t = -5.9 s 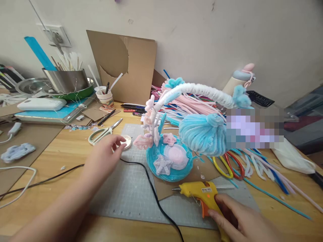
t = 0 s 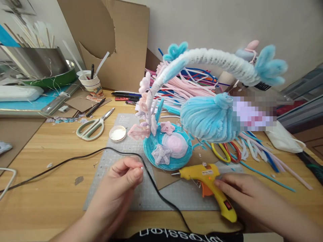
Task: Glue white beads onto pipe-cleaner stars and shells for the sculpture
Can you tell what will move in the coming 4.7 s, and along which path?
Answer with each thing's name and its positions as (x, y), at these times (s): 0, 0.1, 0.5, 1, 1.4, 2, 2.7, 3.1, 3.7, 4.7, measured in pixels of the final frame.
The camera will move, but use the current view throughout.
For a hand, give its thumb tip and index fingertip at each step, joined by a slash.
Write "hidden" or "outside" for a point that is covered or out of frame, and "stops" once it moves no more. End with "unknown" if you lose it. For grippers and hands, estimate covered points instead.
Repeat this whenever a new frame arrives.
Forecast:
pale blue pipe-cleaner star: (161, 155) (161, 155) (161, 154) (160, 159) (164, 176) (160, 176) (161, 177) (160, 177) (159, 178) (155, 176)
small white bead: (142, 168) (144, 167) (145, 169) (148, 174) (156, 188) (159, 184) (160, 184) (160, 184) (159, 185) (156, 185)
left hand: (143, 168)/(139, 170) (144, 166)/(141, 168) (146, 167)/(143, 168) (147, 173)/(144, 176) (151, 188)/(158, 189) (152, 184)/(159, 183) (152, 182)/(160, 182) (154, 183)/(161, 181) (150, 182)/(158, 184) (148, 185)/(153, 186)

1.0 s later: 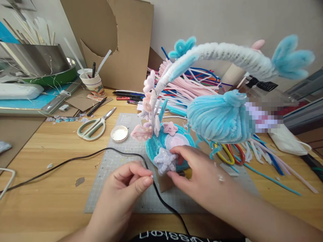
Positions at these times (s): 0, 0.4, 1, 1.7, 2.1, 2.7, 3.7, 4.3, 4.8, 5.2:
pale blue pipe-cleaner star: (165, 161) (172, 181) (168, 181) (169, 182) (169, 183) (168, 183) (163, 182) (171, 185) (170, 188) (169, 188)
small white bead: (152, 177) (162, 192) (164, 188) (165, 187) (165, 188) (164, 188) (161, 189) (164, 188) (165, 191) (165, 191)
left hand: (152, 176)/(148, 179) (155, 192)/(164, 194) (157, 187)/(165, 187) (157, 185)/(165, 185) (159, 186)/(166, 185) (155, 185)/(163, 188) (153, 189)/(158, 190) (156, 186)/(162, 190) stops
right hand: (174, 170)/(169, 156) (177, 189)/(172, 169) (176, 193)/(173, 175) (177, 194)/(172, 177) (178, 195)/(174, 179) (178, 195)/(174, 178) (171, 189)/(168, 165) (177, 197)/(171, 169) (177, 197)/(170, 169) (178, 201)/(171, 171)

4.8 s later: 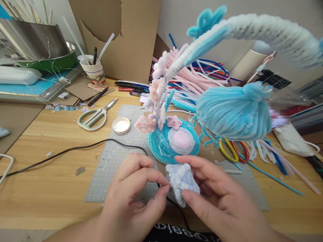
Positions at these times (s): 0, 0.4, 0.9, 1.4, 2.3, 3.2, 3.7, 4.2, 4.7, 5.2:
pale blue pipe-cleaner star: (182, 182) (182, 182) (184, 185) (183, 185) (178, 176) (194, 170) (191, 169) (185, 168) (183, 172) (183, 172)
left hand: (159, 179)/(167, 186) (159, 179)/(167, 184) (160, 183)/(168, 188) (158, 182)/(167, 187) (158, 188)/(160, 164) (202, 177)/(190, 149) (196, 175)/(187, 151) (184, 167)/(180, 149) (184, 168)/(184, 153) (187, 172)/(183, 152)
right hand: (181, 191)/(176, 162) (182, 195)/(178, 164) (181, 194)/(177, 165) (182, 199)/(179, 168) (184, 183)/(182, 162) (204, 180)/(198, 155) (199, 178)/(193, 154) (191, 174)/(192, 154) (186, 182)/(187, 159) (186, 182)/(187, 159)

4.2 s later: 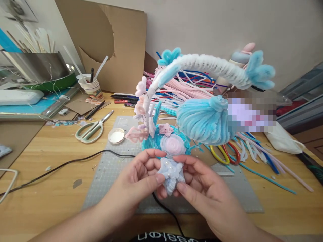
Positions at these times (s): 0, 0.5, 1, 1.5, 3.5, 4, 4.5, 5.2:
yellow hot glue gun: hidden hidden hidden hidden (207, 187) (207, 187) (204, 179) hidden
pale blue pipe-cleaner star: (171, 174) (169, 178) (169, 178) (169, 178) (165, 149) stops
right hand: (176, 179)/(176, 160) (173, 187)/(172, 165) (173, 187)/(172, 166) (172, 185)/(171, 164) (168, 155)/(165, 142) (190, 171)/(183, 160) (203, 194)/(208, 196) unknown

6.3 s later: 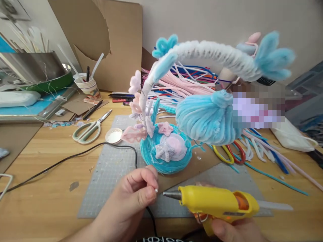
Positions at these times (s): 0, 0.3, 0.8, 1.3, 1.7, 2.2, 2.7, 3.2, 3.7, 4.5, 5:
yellow hot glue gun: (222, 202) (216, 198) (214, 201) (212, 201) (210, 201) (212, 204) (224, 186) (209, 186) (206, 180) stops
pale blue pipe-cleaner star: (165, 150) (165, 150) (165, 150) (165, 150) (165, 150) (165, 150) (165, 150) (165, 150) (163, 150) (155, 171) (160, 186)
small white bead: (156, 191) (159, 193) (159, 193) (158, 194) (158, 194) (156, 191) (142, 177) (140, 164) (144, 166) (142, 185) (151, 194)
left hand: (156, 189)/(154, 193) (159, 191)/(157, 194) (157, 190)/(156, 194) (158, 191)/(156, 194) (158, 193)/(156, 195) (155, 187)/(154, 189) (141, 175)/(139, 178) (140, 162)/(138, 164) (145, 163)/(143, 166) (141, 182)/(140, 186) (148, 192)/(150, 196)
right hand: (214, 234)/(198, 214) (211, 228)/(193, 214) (207, 234)/(192, 218) (208, 228)/(188, 214) (205, 230)/(189, 212) (210, 236)/(192, 214) (226, 195)/(208, 212) (209, 180)/(223, 199) (163, 159)/(165, 147) (157, 173)/(155, 177) (156, 205)/(158, 199)

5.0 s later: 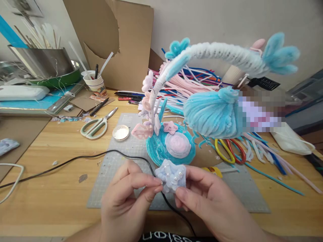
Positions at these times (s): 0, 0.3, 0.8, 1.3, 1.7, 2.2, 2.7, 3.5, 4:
yellow hot glue gun: (214, 171) (214, 171) (214, 171) (214, 171) (214, 171) (214, 171) (214, 171) (214, 182) (216, 182)
pale blue pipe-cleaner star: (172, 177) (171, 178) (172, 178) (172, 179) (173, 180) (172, 180) (171, 155) (170, 150) (170, 150)
left hand: (159, 182)/(163, 184) (160, 184)/(163, 186) (160, 181)/(164, 183) (160, 184)/(165, 184) (161, 182)/(166, 184) (161, 184)/(165, 184) (136, 172)/(138, 164) (115, 132)/(116, 131) (124, 127)/(125, 128)
right hand: (169, 193)/(169, 188) (170, 192)/(167, 188) (170, 190)/(169, 187) (172, 193)/(169, 190) (172, 194)/(171, 193) (170, 193)/(170, 195) (176, 155)/(168, 146) (214, 181)/(220, 193) (212, 193)/(216, 195)

